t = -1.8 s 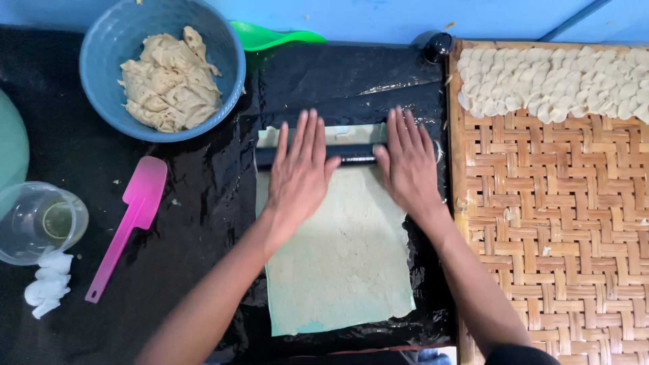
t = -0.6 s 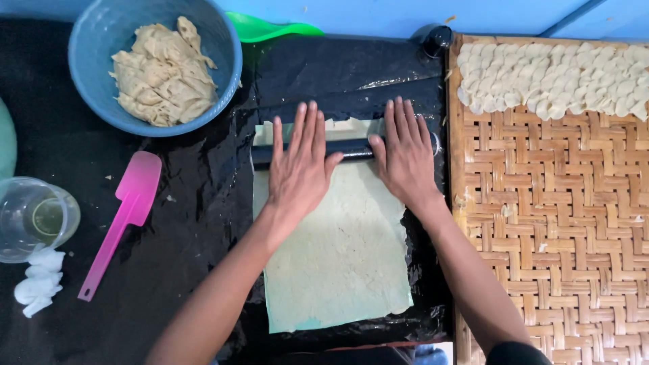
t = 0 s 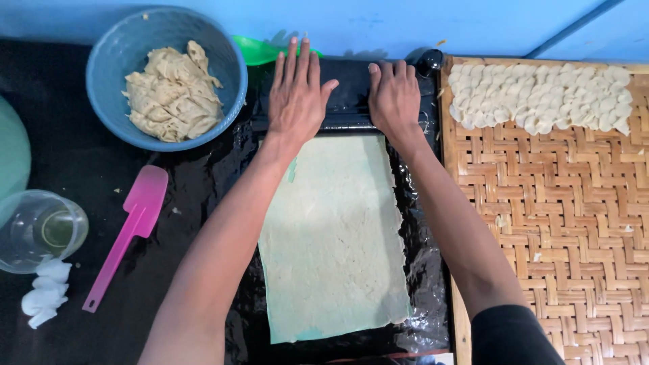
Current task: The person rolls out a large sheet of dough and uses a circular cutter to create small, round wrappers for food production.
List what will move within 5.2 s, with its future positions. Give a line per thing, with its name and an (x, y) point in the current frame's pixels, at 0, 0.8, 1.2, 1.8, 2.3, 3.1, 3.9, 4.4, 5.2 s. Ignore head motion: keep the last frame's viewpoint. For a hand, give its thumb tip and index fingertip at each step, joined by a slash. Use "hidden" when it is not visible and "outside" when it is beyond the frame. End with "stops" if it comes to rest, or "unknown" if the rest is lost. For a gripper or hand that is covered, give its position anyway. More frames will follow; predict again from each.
black rolling pin: (343, 124) (330, 124) (334, 115) (345, 108) (336, 102) (334, 98) (339, 90) (266, 129) (221, 217)
small dough scrap: hidden hidden (341, 131) (345, 125) (336, 119) (315, 137) (346, 111) (318, 148) (274, 177)
left hand: (336, 81)/(313, 53) (214, 278)/(207, 264) (290, 132)/(290, 107) (292, 110)/(292, 96) (284, 113)/(284, 100) (283, 111)/(284, 98) (309, 126)/(295, 109) (249, 225)/(229, 197) (243, 283)/(241, 249)
right hand: (374, 67)/(379, 68) (374, 123)/(372, 105) (378, 102)/(389, 95) (370, 121)/(375, 117) (354, 113)/(366, 107) (318, 126)/(324, 122) (362, 104)/(369, 95) (331, 136)/(334, 132) (301, 169)/(301, 161)

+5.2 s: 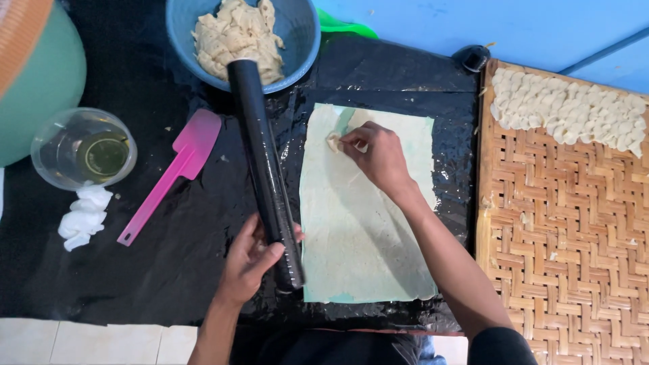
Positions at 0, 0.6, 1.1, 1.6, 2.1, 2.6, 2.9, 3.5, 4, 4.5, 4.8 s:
black rolling pin: (267, 174) (233, 183) (249, 188) (253, 192) (254, 192) (255, 192) (251, 190) (297, 200) (342, 159) (347, 152) (346, 163)
dough sheet on green plastic: (368, 205) (368, 205) (368, 205) (368, 205) (368, 205) (368, 205) (368, 205) (381, 220) (381, 212) stops
small dough scrap: (335, 142) (337, 139) (340, 139) (341, 138) (340, 138) (344, 141) (358, 147) (358, 147) hidden hidden hidden
left hand: (278, 243)/(278, 211) (284, 226)/(291, 213) (291, 232)/(300, 222) (295, 235)/(302, 226) (296, 235)/(302, 227) (297, 236)/(303, 230) (299, 230)/(303, 225) (314, 235)/(309, 211) (319, 167)/(321, 137) (333, 170)/(334, 130) (336, 192)/(333, 152)
right hand: (344, 147)/(345, 140) (351, 148)/(349, 142) (350, 152)/(343, 143) (341, 150)/(345, 142) (346, 155)/(345, 145) (353, 153)/(344, 140) (369, 145)/(371, 134) (429, 123)/(429, 126) (436, 142)/(439, 117) (371, 160)/(385, 128) (371, 188)/(387, 155)

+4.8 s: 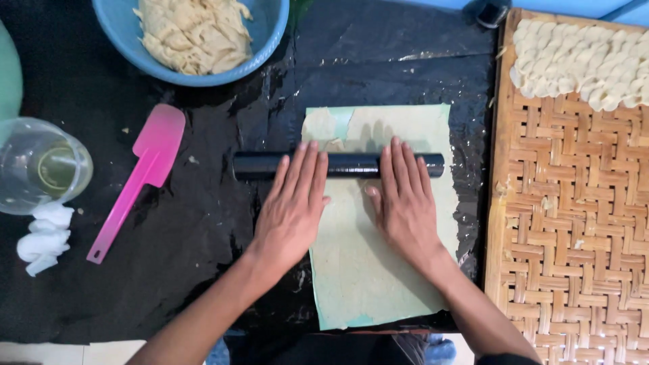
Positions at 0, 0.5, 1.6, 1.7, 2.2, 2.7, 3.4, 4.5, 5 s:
left hand: (329, 200)/(321, 155) (334, 177)/(317, 130) (262, 151)/(326, 111) (267, 154)/(325, 111) (267, 164)/(320, 115) (275, 169)/(326, 119) (268, 168)/(325, 118) (325, 189)/(326, 159) (319, 189)/(329, 165)
right hand: (370, 191)/(388, 150) (364, 168)/(391, 127) (332, 193)/(330, 175) (330, 195)/(330, 178) (328, 199)/(330, 179) (335, 193)/(336, 178) (334, 194)/(337, 180) (377, 161)/(363, 140) (346, 165)/(350, 142)

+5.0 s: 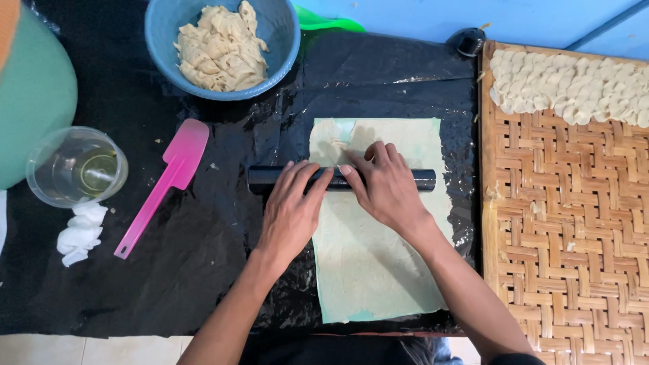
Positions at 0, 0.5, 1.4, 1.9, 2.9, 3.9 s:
black rolling pin: (341, 178) (342, 180) (342, 181) (341, 177) (345, 165) (369, 116)
left hand: (321, 191)/(329, 169) (325, 193)/(329, 168) (325, 194)/(329, 169) (323, 189)/(326, 168) (337, 175)/(324, 133) (343, 141)/(340, 108)
right hand: (344, 169)/(349, 150) (377, 156)/(387, 155) (395, 154)/(391, 156) (388, 163)/(390, 149) (356, 174)/(377, 134) (422, 67)/(414, 60)

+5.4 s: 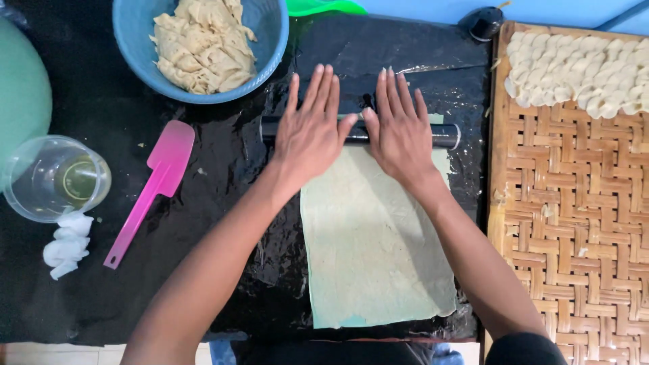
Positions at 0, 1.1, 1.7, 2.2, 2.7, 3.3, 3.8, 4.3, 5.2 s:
black rolling pin: (359, 132) (359, 103) (361, 105) (339, 119) (352, 104) (372, 100) stops
pink spatula: (156, 184) (156, 184) (156, 184) (169, 202) (256, 168) (284, 140) (273, 141) (303, 122) (323, 118)
left hand: (353, 122)/(332, 83) (347, 69)/(334, 33) (258, 226)/(250, 205) (167, 228)/(142, 203) (242, 181)/(240, 176) (272, 152)/(287, 126) (265, 152)/(278, 124) (291, 130)/(307, 115) (313, 120)/(322, 117)
right hand: (367, 118)/(385, 79) (374, 41)/(387, 14) (401, 15)/(398, 36) (380, 103)/(392, 85) (379, 68)/(391, 57) (452, 135)/(442, 116) (410, 139)/(396, 121) (402, 144)/(391, 127) (404, 148)/(389, 127)

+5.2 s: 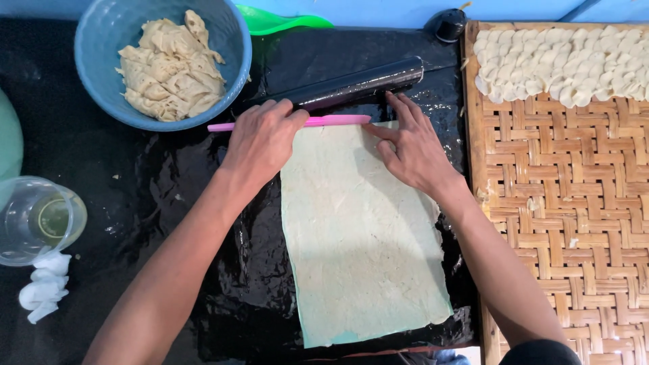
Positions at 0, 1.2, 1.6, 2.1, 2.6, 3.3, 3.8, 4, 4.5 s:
black rolling pin: (333, 89) (333, 89) (333, 89) (333, 89) (333, 89) (334, 85) (341, 81) (340, 80) (349, 79)
pink spatula: (301, 122) (259, 134) (268, 180) (258, 184) (225, 218) (238, 149) (269, 133) (284, 125) (276, 118)
dough edge trimmings: hidden (312, 120) (273, 133) (273, 133) (273, 133) (291, 122) (331, 115) (347, 112) (337, 100)
left hand: (289, 124)/(298, 120) (250, 137)/(250, 136) (270, 183)/(264, 187) (262, 181)/(255, 187) (220, 216)/(219, 227) (242, 140)/(239, 145) (273, 123)/(267, 131) (289, 118)/(285, 125) (274, 109)/(260, 119)
right hand: (384, 144)/(368, 125) (382, 143)/(366, 124) (382, 142)/(365, 123) (382, 143)/(366, 121) (391, 120)/(377, 98) (372, 68)/(367, 40) (366, 87)/(368, 40) stops

